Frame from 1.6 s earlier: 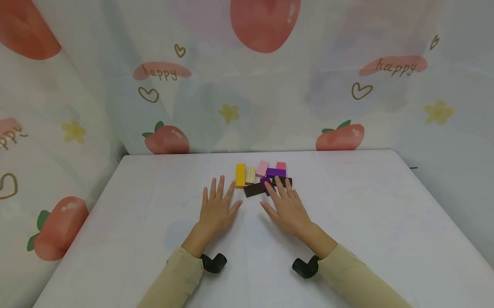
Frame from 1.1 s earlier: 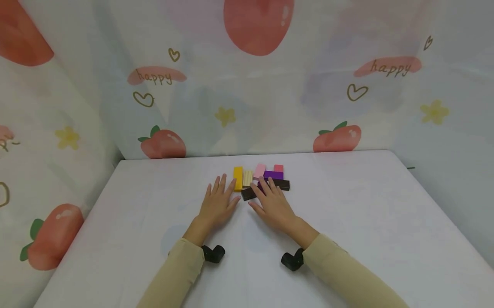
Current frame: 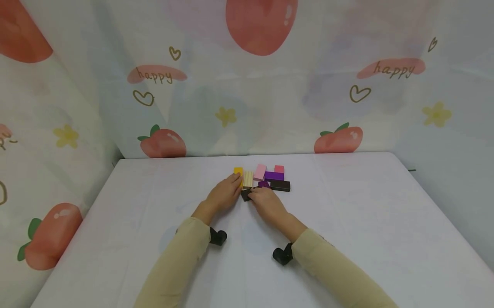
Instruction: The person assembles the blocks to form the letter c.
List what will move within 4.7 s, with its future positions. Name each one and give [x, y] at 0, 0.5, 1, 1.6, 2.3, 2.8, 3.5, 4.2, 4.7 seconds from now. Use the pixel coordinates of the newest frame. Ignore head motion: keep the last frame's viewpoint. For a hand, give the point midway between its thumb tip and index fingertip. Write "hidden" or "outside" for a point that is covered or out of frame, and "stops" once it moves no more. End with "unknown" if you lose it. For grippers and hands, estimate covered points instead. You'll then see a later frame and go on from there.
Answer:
long yellow block: [239, 177] [236, 183] [235, 189] [235, 199] [236, 210] [236, 214] [236, 219] [236, 225] [235, 226]
black rectangular block: [251, 193] [253, 201] [255, 206] [257, 216] [260, 226] [261, 231] [262, 239] [263, 243] [263, 247]
left hand: [251, 182] [249, 189] [248, 194] [248, 204] [249, 216] [249, 220] [250, 225] [250, 231] [249, 232]
right hand: [259, 197] [262, 203] [264, 210] [267, 219] [270, 229] [272, 234] [273, 241] [273, 247] [273, 251]

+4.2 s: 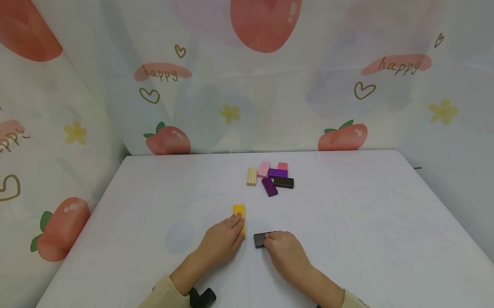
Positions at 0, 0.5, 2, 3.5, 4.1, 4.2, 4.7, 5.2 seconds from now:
black rectangular block: [266, 239] [266, 243] [262, 249] [249, 252] stops
right hand: [276, 243] [276, 247] [269, 253] [255, 256] stops

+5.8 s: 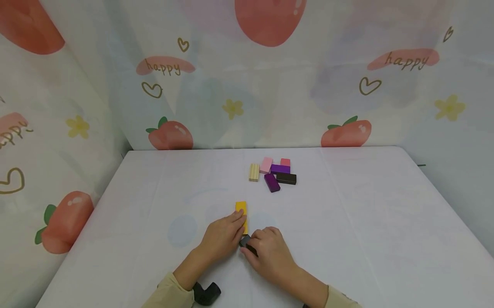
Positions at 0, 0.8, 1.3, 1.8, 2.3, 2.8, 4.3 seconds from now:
dark purple block: [272, 182] [272, 182] [272, 182] [270, 181] [270, 180] [270, 181] [257, 193]
right hand: [253, 247] [260, 205] [267, 195] [273, 186] [276, 184] [277, 187] [264, 196]

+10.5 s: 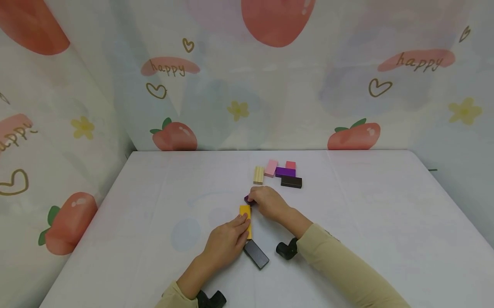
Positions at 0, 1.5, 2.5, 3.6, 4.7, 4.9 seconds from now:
left hand: [258, 226] [258, 226] [256, 228] [266, 256] [266, 262] [266, 262]
right hand: [260, 201] [272, 194] [295, 186] [301, 183] [302, 193] [302, 194]

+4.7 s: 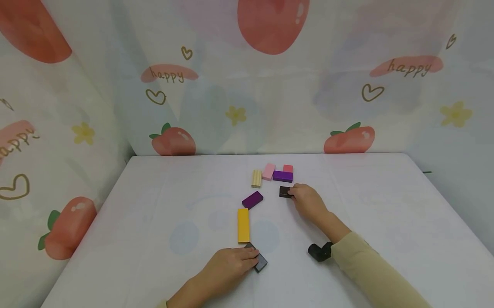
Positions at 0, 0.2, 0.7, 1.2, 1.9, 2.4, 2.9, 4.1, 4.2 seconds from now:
black rectangular block: [289, 192] [290, 193] [289, 201] [290, 205] [289, 214] [288, 221] [289, 225] [289, 241] [289, 242]
right hand: [299, 195] [299, 197] [299, 204] [299, 208] [298, 218] [298, 224] [299, 228] [299, 244] [299, 245]

